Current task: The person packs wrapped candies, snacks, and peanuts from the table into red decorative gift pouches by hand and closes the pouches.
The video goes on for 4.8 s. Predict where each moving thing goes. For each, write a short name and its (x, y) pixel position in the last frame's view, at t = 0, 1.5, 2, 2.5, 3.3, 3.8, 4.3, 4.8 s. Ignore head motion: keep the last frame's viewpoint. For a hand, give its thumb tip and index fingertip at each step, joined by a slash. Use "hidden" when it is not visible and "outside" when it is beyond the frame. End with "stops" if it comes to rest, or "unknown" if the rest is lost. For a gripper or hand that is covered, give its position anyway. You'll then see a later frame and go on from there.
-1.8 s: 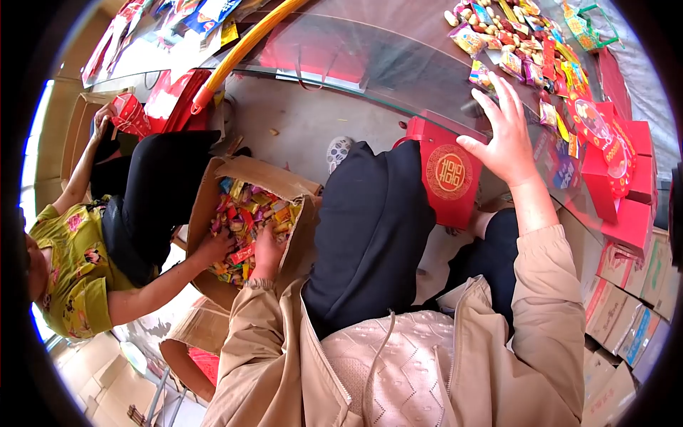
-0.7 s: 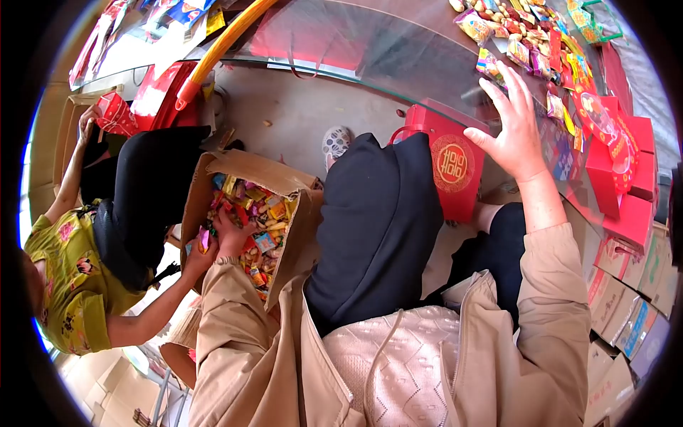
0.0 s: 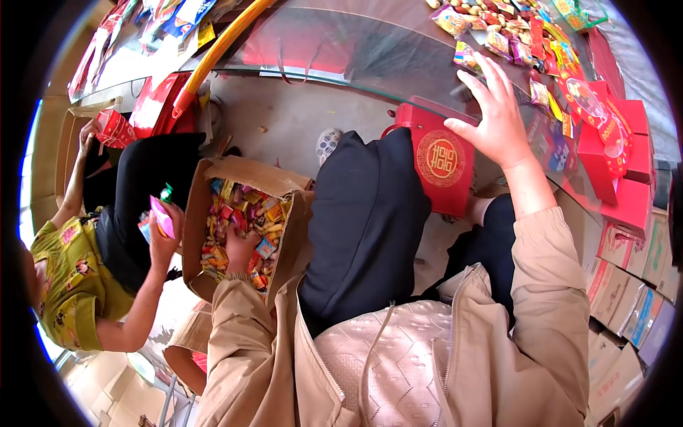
bunch of yellow and blue snack packets: hidden hidden hidden hidden hidden (277, 207) (266, 217) (234, 229)
left hand: (255, 235)/(238, 226) (302, 144)/(317, 142) (265, 264)/(241, 255) (278, 257)/(250, 233) (282, 221)/(255, 202) (292, 209)/(269, 201) (269, 226)/(263, 216) (239, 244)/(232, 233)
right hand: (449, 118)/(462, 72) (456, 121)/(484, 62) (449, 119)/(464, 69) stops

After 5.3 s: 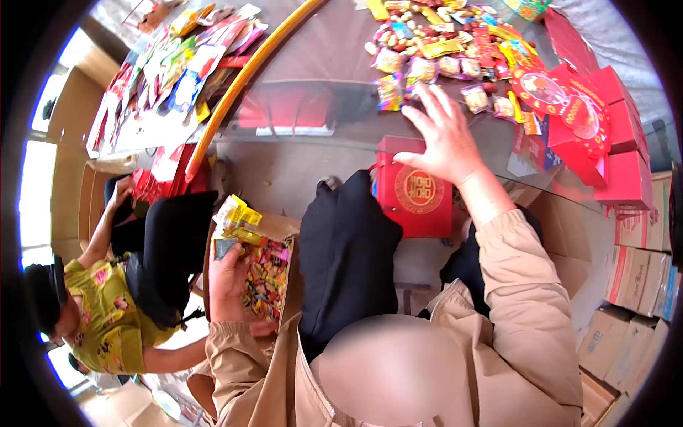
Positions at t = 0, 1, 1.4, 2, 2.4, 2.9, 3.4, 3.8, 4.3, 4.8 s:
bunch of yellow and blue snack packets: (235, 226) (449, 72) (443, 56) stops
magenta snack packet: hidden hidden hidden hidden hidden hidden hidden hidden (279, 262) (250, 276)
left hand: (239, 245)/(229, 227) (403, 116)/(408, 71) (291, 150)/(279, 123) (270, 263)/(242, 254) (256, 232)/(235, 217) (272, 246)/(268, 241) (279, 261)/(269, 241) (282, 265)/(276, 245) (281, 270)/(273, 261) (246, 262)/(240, 252)
right hand: (399, 156)/(409, 109) (425, 124)/(437, 92) (423, 122)/(437, 87) (421, 121)/(429, 88) (420, 120)/(424, 87) (419, 120)/(422, 86) (418, 119)/(422, 87) stops

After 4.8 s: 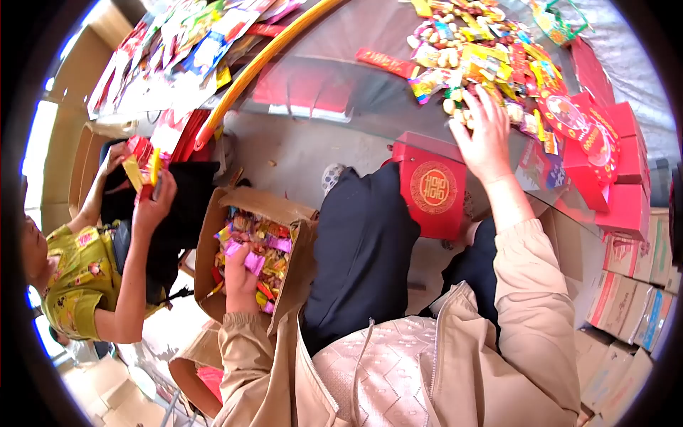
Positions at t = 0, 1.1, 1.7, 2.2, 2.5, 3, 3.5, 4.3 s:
magenta snack packet: (250, 259) hidden (494, 102) stops
left hand: (247, 244)/(242, 233) (449, 124)/(463, 90) (261, 231)/(257, 222) (281, 260)/(264, 233) (286, 250)/(286, 239) (271, 246)/(266, 236) (270, 211)/(258, 194) (304, 219)/(291, 204)
right hand: (455, 121)/(467, 93) (472, 115)/(489, 91) (483, 118)/(485, 103) (473, 115)/(484, 98) (471, 115)/(481, 97) (469, 116)/(478, 98) (465, 116)/(476, 97) (463, 116)/(474, 98)

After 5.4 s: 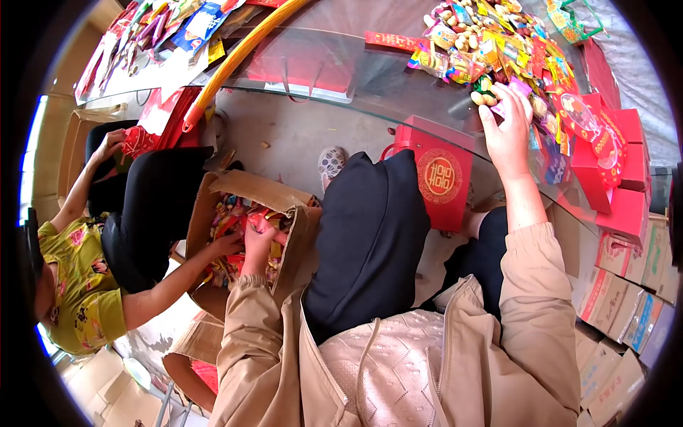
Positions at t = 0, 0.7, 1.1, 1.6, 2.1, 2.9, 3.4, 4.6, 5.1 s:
red gift pouch with clear window: (577, 115) (577, 115) (577, 115) (577, 115) (577, 115) (577, 115) (585, 75) (507, 123) (517, 135)
magenta snack packet: (512, 96) (524, 93) (545, 100) (564, 119) stops
bunch of pink, red and gold snack packets: (263, 224) (233, 216) (374, 58) (507, 66) (527, 64) stops
left hand: (274, 228)/(263, 216) (230, 222)/(222, 198) (376, 47)/(364, 35) (503, 78)/(500, 29) (507, 119)/(527, 65) (549, 106)/(536, 76) (553, 73)/(525, 52) (532, 90)/(530, 94) (565, 121)/(547, 117)
right hand: (483, 106)/(494, 88) (489, 109)/(501, 92) (504, 106)/(523, 92) (501, 112)/(512, 83) (572, 119)/(581, 114) (595, 130)/(589, 120) (619, 135)/(605, 107) (542, 112)/(543, 106) (588, 140)/(592, 133)

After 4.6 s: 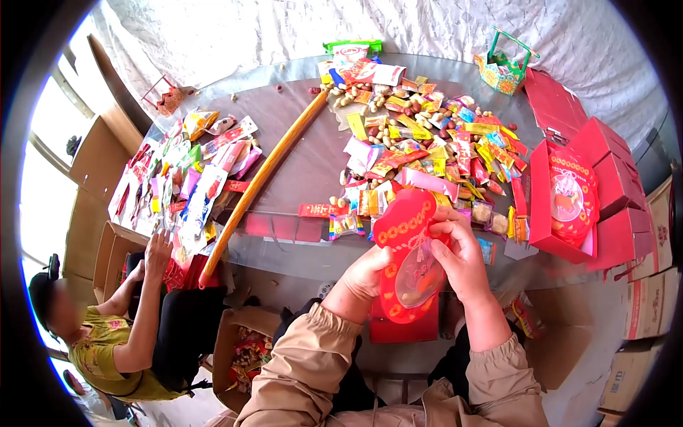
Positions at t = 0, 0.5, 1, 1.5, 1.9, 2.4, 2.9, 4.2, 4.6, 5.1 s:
red gift pouch with clear window: (411, 259) (409, 276) (425, 274) (428, 280) (426, 274) (421, 270) (402, 239) (400, 248) (403, 249) (430, 238)
square biscuit in clear purple wrapper: (498, 223) (498, 223) (501, 218) (462, 235) hidden hidden hidden hidden hidden hidden
left hand: (385, 249)/(421, 228) (411, 269)/(437, 245) (430, 268)/(454, 249) (434, 271)/(457, 256) (425, 258)/(455, 243) (408, 245)/(436, 228) (381, 210)/(431, 191) (381, 216)/(413, 192) (382, 221)/(409, 201) (428, 257)/(426, 229)
right hand: (430, 243)/(433, 235) (518, 222)/(523, 211) (500, 227)/(511, 210) (468, 242)/(470, 224) (470, 238)/(466, 228) (462, 241)/(469, 217) (431, 247)/(431, 230) (413, 254)/(436, 219) (414, 250)/(453, 194) (449, 242)/(481, 195)

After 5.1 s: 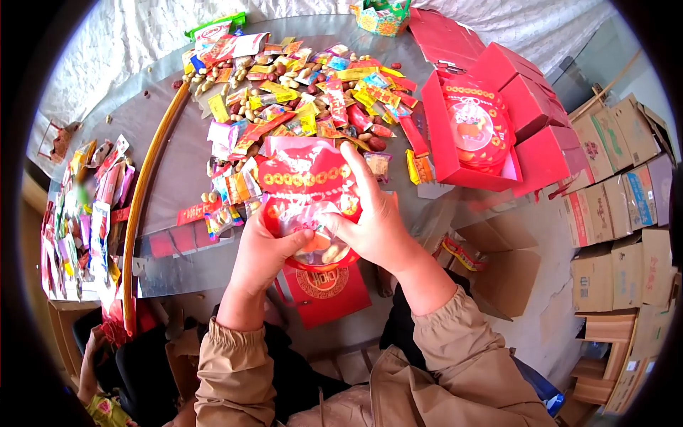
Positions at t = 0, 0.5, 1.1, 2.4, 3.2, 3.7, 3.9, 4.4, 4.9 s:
red gift pouch with clear window: (309, 208) (314, 230) (301, 223) (320, 239) (309, 253) (292, 196) (288, 200) (286, 205) (276, 210)
magenta snack packet: (345, 178) (345, 178) (348, 177) hidden (312, 262) (299, 220) (290, 227) (272, 235) (278, 235)
left hand: (310, 232)/(301, 200) (303, 248)/(297, 206) (277, 241)/(276, 194) (304, 234)/(299, 210) (296, 228)/(301, 223) (268, 211)/(270, 197) (268, 209)/(268, 192) (269, 211)/(269, 193) (258, 215)/(257, 201)
right hand: (327, 209)/(352, 142) (380, 169)/(383, 142) (347, 194)/(353, 152) (337, 187)/(332, 180) (321, 244)/(338, 227) (332, 180)/(329, 170) (327, 199)/(325, 180) (313, 229)/(308, 195) (303, 225)/(299, 192)

